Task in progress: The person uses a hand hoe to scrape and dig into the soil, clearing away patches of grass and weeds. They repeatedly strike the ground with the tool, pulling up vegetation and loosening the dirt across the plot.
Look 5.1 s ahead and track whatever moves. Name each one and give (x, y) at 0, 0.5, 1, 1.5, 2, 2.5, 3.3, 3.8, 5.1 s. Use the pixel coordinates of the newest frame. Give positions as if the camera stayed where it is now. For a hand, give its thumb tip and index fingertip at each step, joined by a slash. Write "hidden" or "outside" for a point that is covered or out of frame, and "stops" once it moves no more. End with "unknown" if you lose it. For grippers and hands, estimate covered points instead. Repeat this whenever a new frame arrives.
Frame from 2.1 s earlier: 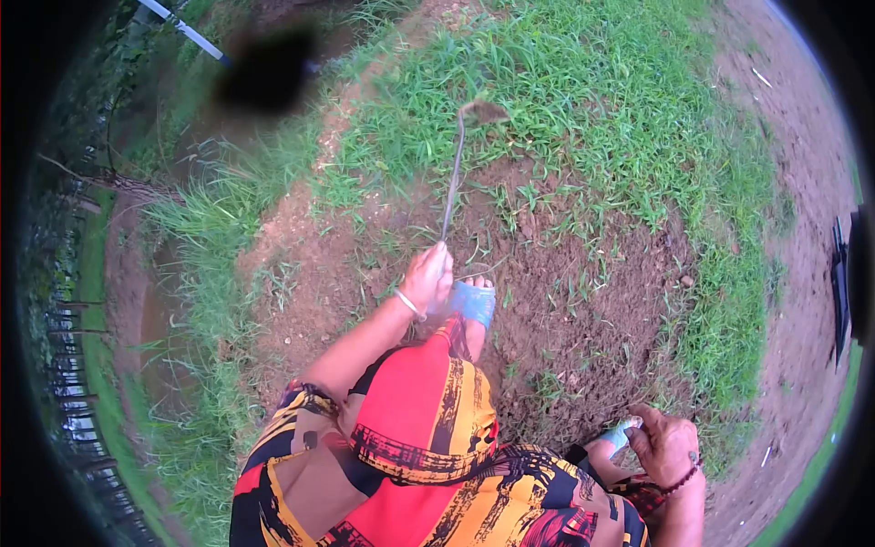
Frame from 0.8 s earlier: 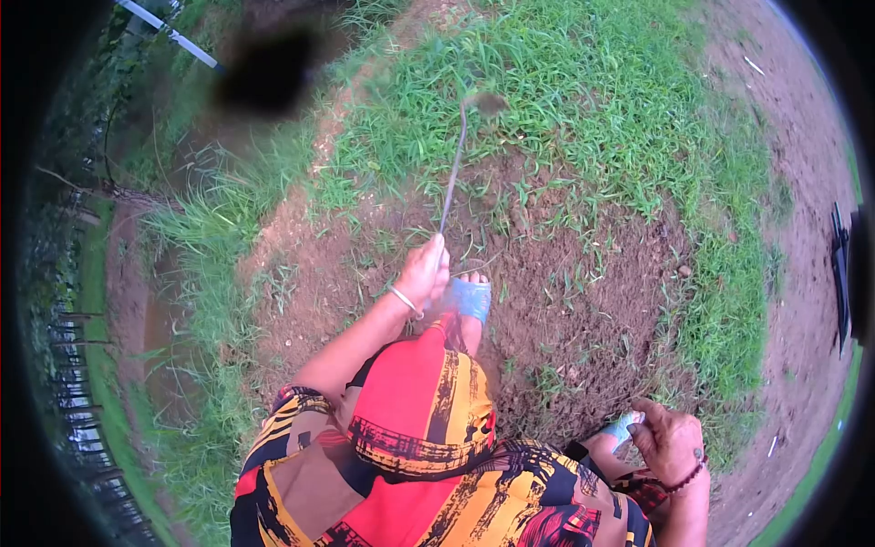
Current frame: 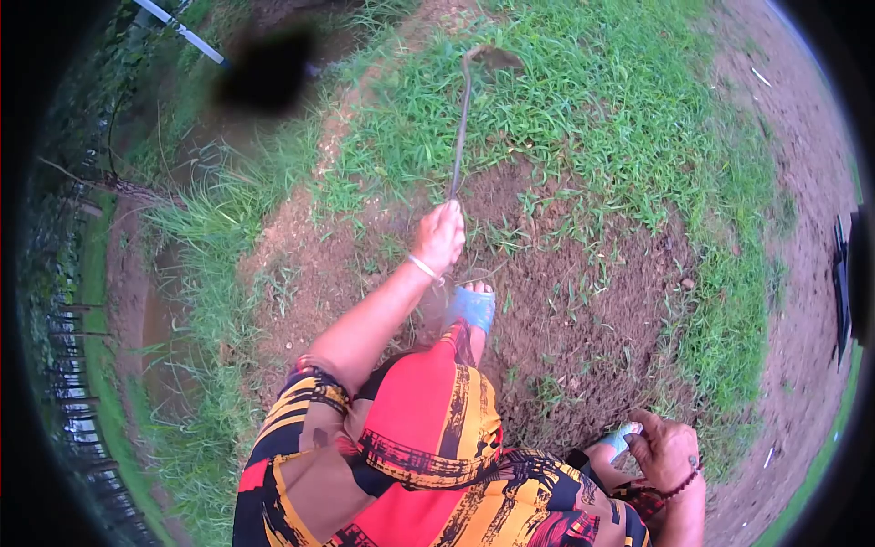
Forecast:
metal hand hoe: (459, 144) (443, 243) (452, 212) (463, 172) (447, 222) (466, 206) (458, 170) (450, 214) (462, 200)
left hand: (452, 202)/(460, 223) (430, 278)/(428, 298) (439, 246)/(438, 267) (450, 211)/(452, 233) (437, 269)/(441, 288) (457, 236)/(459, 260) (449, 214)/(456, 239) (436, 246)/(432, 268) (452, 226)/(452, 252)

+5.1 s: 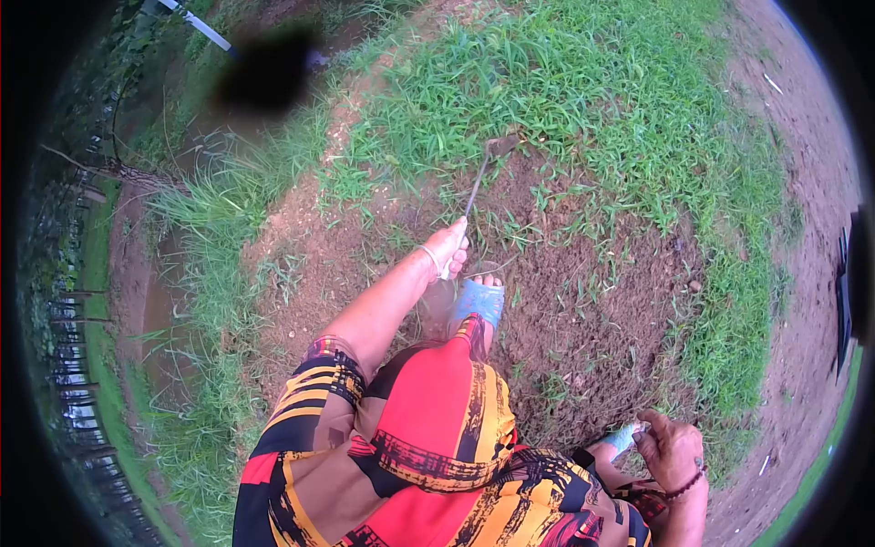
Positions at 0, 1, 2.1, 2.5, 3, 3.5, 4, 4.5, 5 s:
metal hand hoe: (474, 191) (453, 254) (419, 127) (438, 190) (449, 239) (432, 179) (434, 187) (438, 183) (447, 186)
left hand: (464, 218)/(463, 244) (437, 293)/(435, 305) (433, 172)/(422, 174) (442, 232)/(437, 237) (444, 298)/(434, 299) (430, 216)/(422, 227) (435, 231)/(431, 243) (438, 230)/(431, 242) (453, 221)/(453, 229)

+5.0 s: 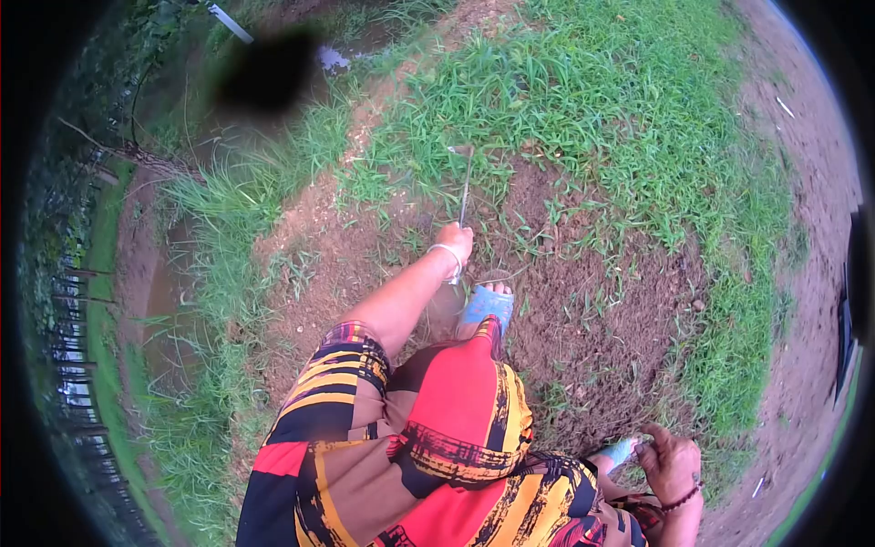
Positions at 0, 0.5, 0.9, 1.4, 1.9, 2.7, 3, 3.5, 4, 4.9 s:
metal hand hoe: (465, 194) (429, 261) (472, 184) (461, 221) (422, 243) (455, 224) (504, 218) (486, 216) (446, 274) (381, 188)
left hand: (469, 229)/(467, 236) (427, 311)/(419, 314) (474, 216)/(476, 227) (459, 249)/(460, 263) (423, 298)/(421, 309) (451, 275)/(446, 283) (503, 241)/(500, 253) (479, 252)/(474, 259) (428, 314)/(428, 324) (391, 248)/(391, 253)
right hand: (644, 451)/(650, 434) (641, 461)/(650, 441) (640, 446)/(647, 428) (638, 439)/(644, 421) (636, 445)/(643, 427) (639, 446)/(645, 425) (636, 443)/(643, 425) (638, 446)/(646, 425) (634, 441)/(641, 422) (644, 420)/(648, 407)

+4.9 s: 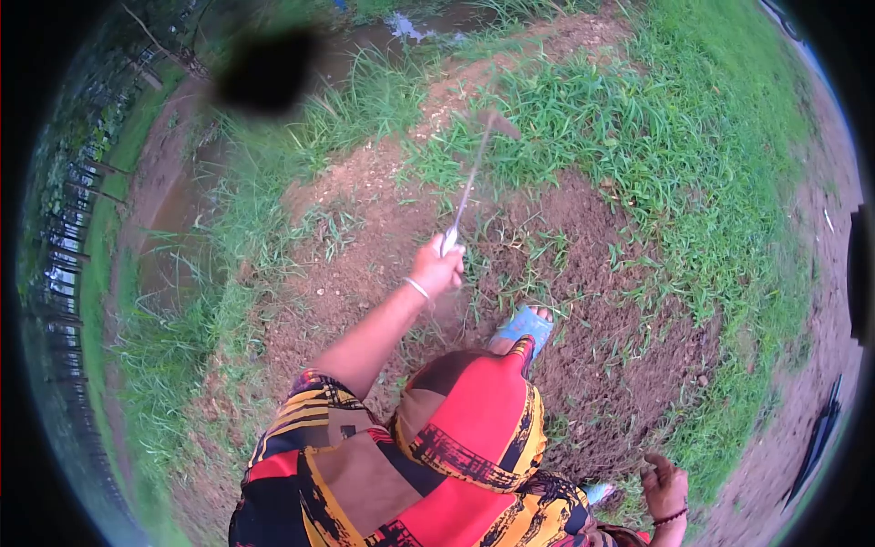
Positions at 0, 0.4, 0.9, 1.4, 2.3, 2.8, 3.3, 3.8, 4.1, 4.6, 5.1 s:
metal hand hoe: (470, 182) (463, 202) (440, 129) (461, 193) (470, 256) (474, 209) (473, 222) (475, 161) (457, 231) (485, 201) (433, 204)
left hand: (463, 246)/(460, 250) (465, 239)/(455, 240) (464, 170)/(462, 179) (466, 231)/(460, 236) (461, 297)/(451, 297) (473, 239)/(464, 238) (468, 257)/(469, 269) (470, 205)/(466, 217) (444, 264)/(439, 276) (482, 232)/(480, 249) (434, 257)/(430, 265)
right hand: (645, 473)/(650, 463) (692, 493)/(695, 476) (677, 519)/(676, 513) (682, 507)/(680, 500) (685, 498)/(682, 494) stops

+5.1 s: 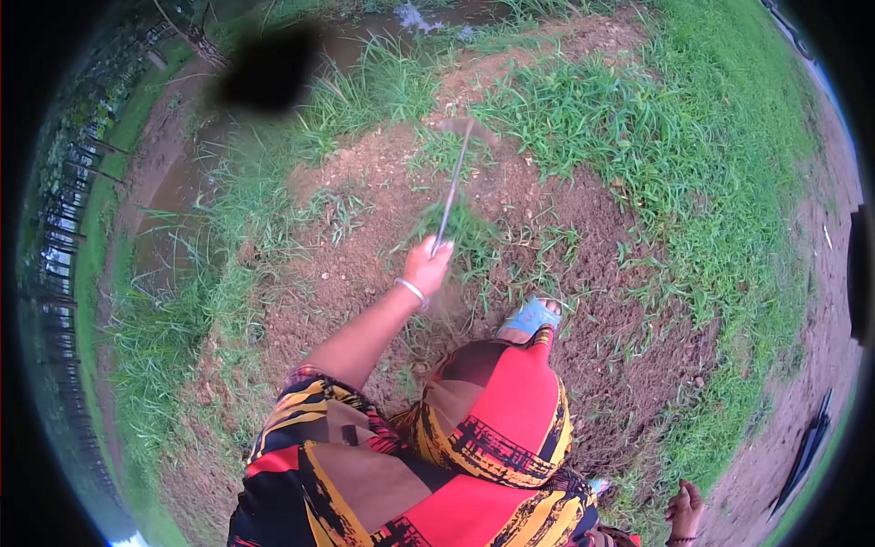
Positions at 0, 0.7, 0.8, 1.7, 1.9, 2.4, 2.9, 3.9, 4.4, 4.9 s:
metal hand hoe: (453, 191) (474, 169) (472, 160) (424, 195) (425, 250) (424, 191) (365, 147) (421, 148) (448, 150) (495, 217)
left hand: (450, 245)/(446, 252) (467, 214)/(462, 230) (464, 202)/(458, 217) (427, 228)/(419, 236) (424, 286)/(414, 293) (428, 229)/(419, 232) (388, 186)/(393, 199) unknown

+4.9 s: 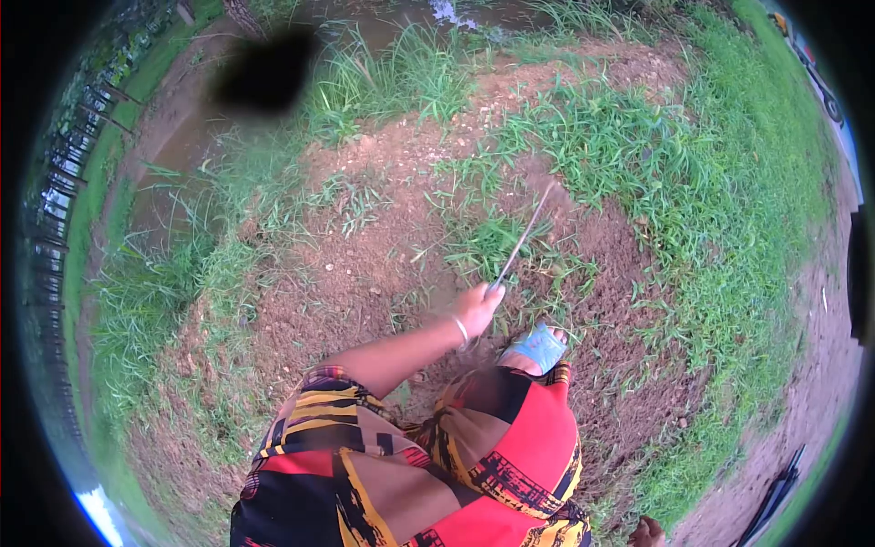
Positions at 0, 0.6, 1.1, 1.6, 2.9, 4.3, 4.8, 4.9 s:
metal hand hoe: (522, 239) (545, 283) (575, 275) (570, 279) (563, 232) (485, 230) (482, 207) (482, 237)
left hand: (499, 289)/(489, 303) (516, 323)/(501, 326) (549, 308)/(532, 315) (547, 313)/(532, 320) (542, 267)/(527, 280) (475, 274)/(463, 280) (479, 242)/(475, 261) (480, 274)/(477, 291)

